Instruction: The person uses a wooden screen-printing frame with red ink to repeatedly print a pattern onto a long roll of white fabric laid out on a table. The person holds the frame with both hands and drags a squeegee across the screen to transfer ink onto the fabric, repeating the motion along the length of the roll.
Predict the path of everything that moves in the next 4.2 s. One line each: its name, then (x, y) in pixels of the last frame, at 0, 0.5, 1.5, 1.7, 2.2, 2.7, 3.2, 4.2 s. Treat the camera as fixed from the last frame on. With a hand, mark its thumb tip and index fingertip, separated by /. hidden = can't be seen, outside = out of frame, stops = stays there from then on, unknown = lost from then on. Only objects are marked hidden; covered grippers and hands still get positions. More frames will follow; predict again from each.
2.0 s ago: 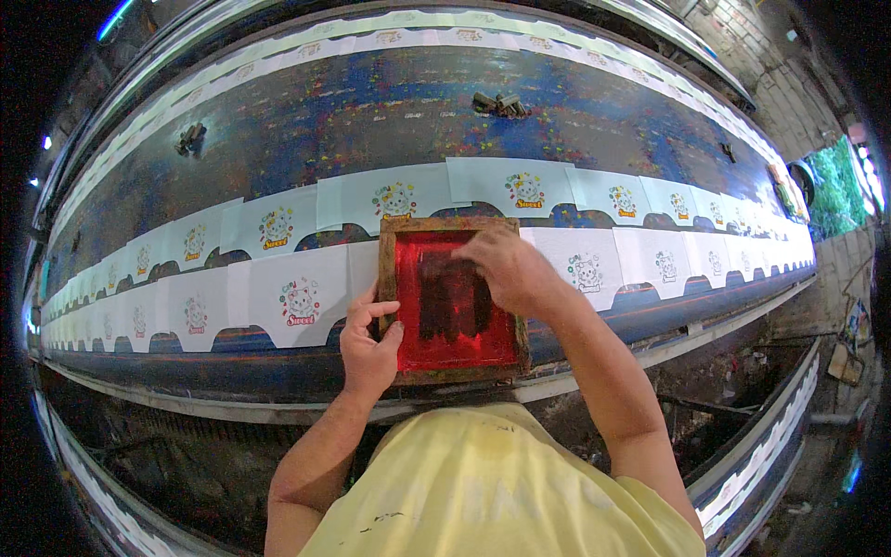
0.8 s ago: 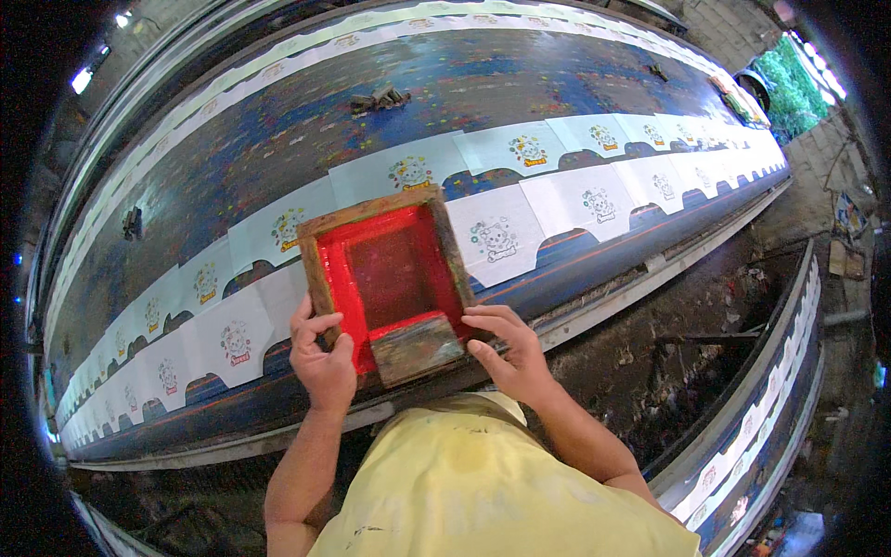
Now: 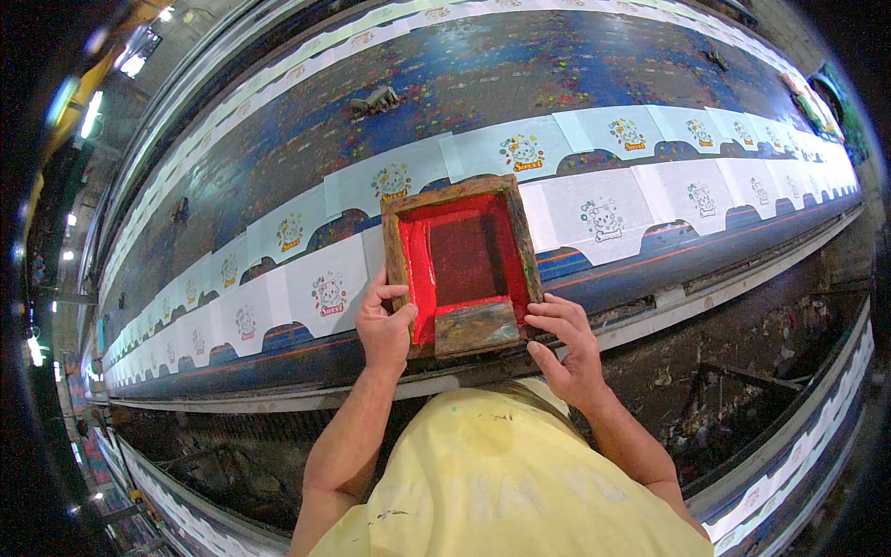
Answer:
wooden screen-printing frame with red ink: (461, 267) (467, 266) (461, 275) (461, 276) (464, 269) (469, 269) (464, 267) (600, 237)
small wooden squeegee: (476, 329) (476, 329) (450, 246) (456, 261) (461, 263) (467, 293) (475, 329) (617, 295)
left hand: (411, 304)/(405, 290) (419, 302)/(414, 292) (403, 297)/(388, 273) (401, 292)/(385, 261) (405, 289)/(387, 251) (408, 285)/(391, 254) (410, 303)/(402, 273) (542, 277)/(537, 255)
right hand: (530, 345)/(529, 318) (499, 359)/(482, 334) (479, 248)/(446, 230) (480, 275)/(449, 258) (494, 263)/(461, 250) (494, 313)/(461, 289) (510, 350)/(493, 321) (667, 297)/(668, 273)

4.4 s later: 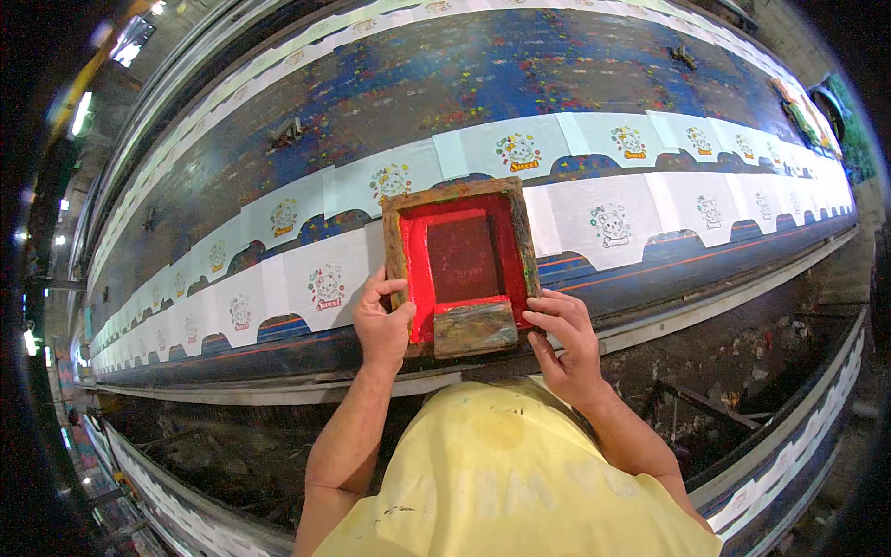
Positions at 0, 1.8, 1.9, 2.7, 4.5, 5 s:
wooden screen-printing frame with red ink: (461, 269) (460, 268) (461, 268) (466, 263) (608, 238) (599, 234)
small wooden squeegee: (475, 330) (471, 308) (471, 310) (469, 294) (629, 294) (623, 279)
left hand: (411, 304)/(403, 282) (402, 289)/(392, 259) (403, 289)/(393, 258) (408, 280)/(399, 254) (553, 274)/(550, 253) (553, 257)/(546, 236)
right hand: (531, 335)/(527, 313) (486, 318)/(461, 296) (492, 321)/(465, 300) (492, 311)/(460, 288) (648, 321)/(651, 296) (648, 288)/(628, 267)

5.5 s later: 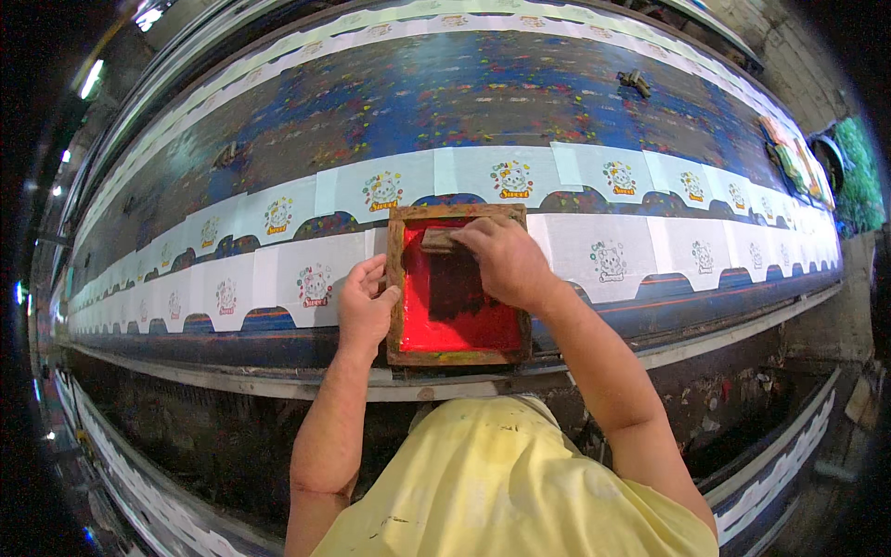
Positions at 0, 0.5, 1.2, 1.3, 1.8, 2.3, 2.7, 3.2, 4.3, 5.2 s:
wooden screen-printing frame with red ink: (458, 284) (451, 283) (461, 285) (463, 284) (459, 284) (563, 273) (602, 272) (605, 271) (587, 278) (597, 268)
small wooden squeegee: (455, 240) (460, 342) (458, 289) (458, 309) (459, 345) (568, 333) (605, 329) (619, 327) (612, 272) (613, 281)
left hand: (396, 290)/(383, 257) (390, 290)/(376, 257) (400, 288)/(389, 255) (401, 288)/(390, 255) (403, 307)/(401, 276) (503, 299)/(506, 273) (545, 300)/(544, 273) (551, 301)/(551, 280) (541, 286)/(522, 253) (553, 281)/(543, 247)
right hand: (480, 256)/(459, 232) (478, 357)/(458, 334) (481, 305)/(454, 280) (479, 328)/(454, 302) (484, 366)/(479, 337) (607, 347)/(616, 320) (645, 342)/(652, 317) (642, 344)/(649, 321) (626, 287)/(612, 269) (633, 296)/(609, 276)

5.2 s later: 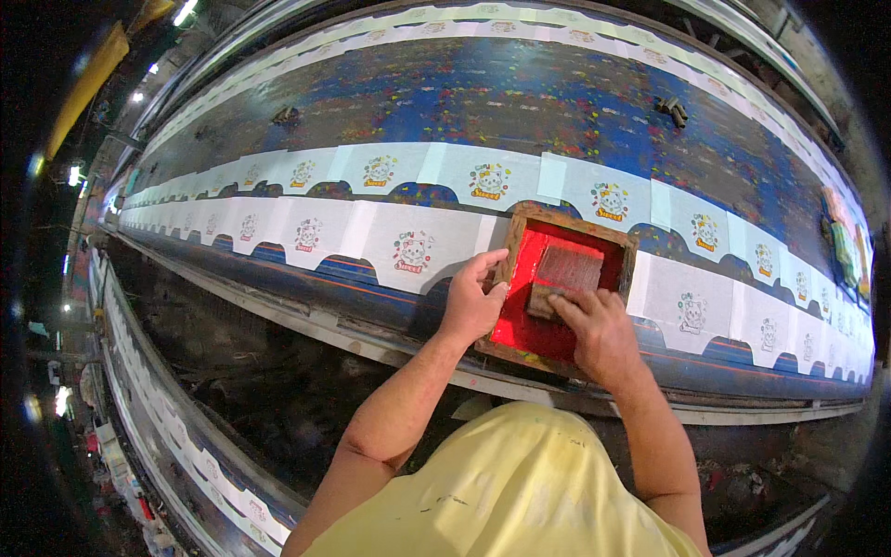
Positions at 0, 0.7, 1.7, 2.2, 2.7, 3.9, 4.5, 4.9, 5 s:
wooden screen-printing frame with red ink: (557, 288) (560, 295) (683, 321) (675, 320) (669, 319) (665, 318) (673, 321) (700, 320) (715, 323)
small wooden squeegee: (561, 304) (549, 351) (669, 375) (679, 378) (693, 303) (695, 292) (674, 374) (685, 376) (700, 377)
left hand: (505, 287)/(505, 252) (497, 299)/(504, 263) (622, 329)/(628, 303) (630, 333)/(637, 312) (628, 313)/(623, 285) (624, 313)/(615, 281) (631, 323)/(632, 295) (645, 330)/(653, 307) (662, 334)/(673, 312)
right hand: (582, 327)/(556, 296) (594, 374)/(608, 348) (702, 397)/(716, 379) (681, 395)/(685, 374) (705, 316)/(698, 296) (706, 309)/(698, 283) (676, 397)/(676, 370) (718, 391)/(731, 372) (728, 393)/(740, 375)

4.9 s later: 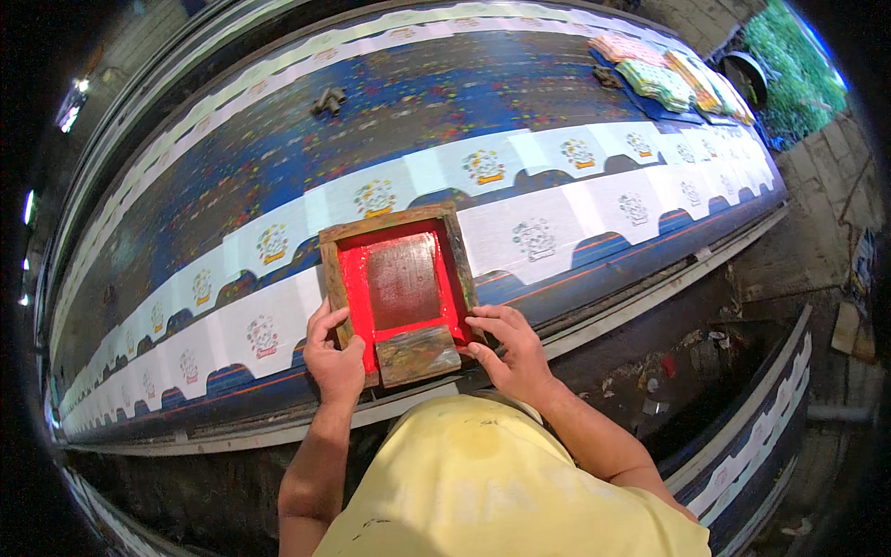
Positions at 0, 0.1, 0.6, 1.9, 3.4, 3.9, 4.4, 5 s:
wooden screen-printing frame with red ink: (401, 291) (426, 281) (530, 249) (511, 253) (529, 256) (539, 246) (624, 219) (633, 216)
small wooden squeegee: (418, 355) (443, 344) (546, 306) (546, 269) (549, 276) (567, 298) (640, 266) (664, 254)
left hand: (359, 332)/(348, 309) (380, 324)/(372, 301) (481, 291)/(471, 269) (463, 281)/(441, 260) (477, 277)/(459, 253) (487, 288)/(478, 257) (583, 257)/(578, 230) (591, 254)/(584, 231)
right hand: (471, 349)/(471, 321) (496, 341)/(497, 314) (592, 303)/(595, 279) (568, 269)/(550, 259) (567, 290)/(545, 272) (597, 304)/(594, 279) (670, 268)/(672, 249) (681, 264)/(683, 247)

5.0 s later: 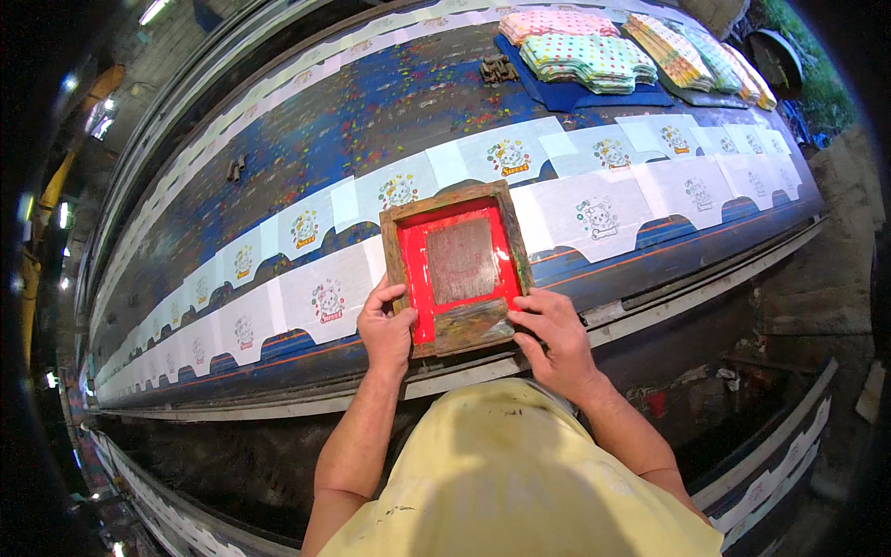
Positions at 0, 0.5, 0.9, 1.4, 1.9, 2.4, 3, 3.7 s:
wooden screen-printing frame with red ink: (457, 267) (464, 268) (459, 269) (457, 278) (463, 273) (466, 271) (467, 263) (597, 228)
small wooden squeegee: (473, 326) (469, 324) (472, 322) (451, 244) (465, 294) (461, 279) (485, 326) (613, 287)
left hand: (414, 311)/(404, 285) (419, 308)/(415, 288) (414, 314)/(406, 289) (401, 301)/(386, 277) (409, 296)/(394, 268) (411, 295)/(395, 267) (420, 303)/(411, 274) (542, 273)/(538, 248)
right hand: (518, 338)/(515, 316) (504, 347)/(479, 326) (494, 326)/(467, 310) (470, 257)/(450, 238) (500, 293)/(467, 283) (492, 291)/(456, 273) (529, 323)/(525, 294) (656, 286)/(659, 260)

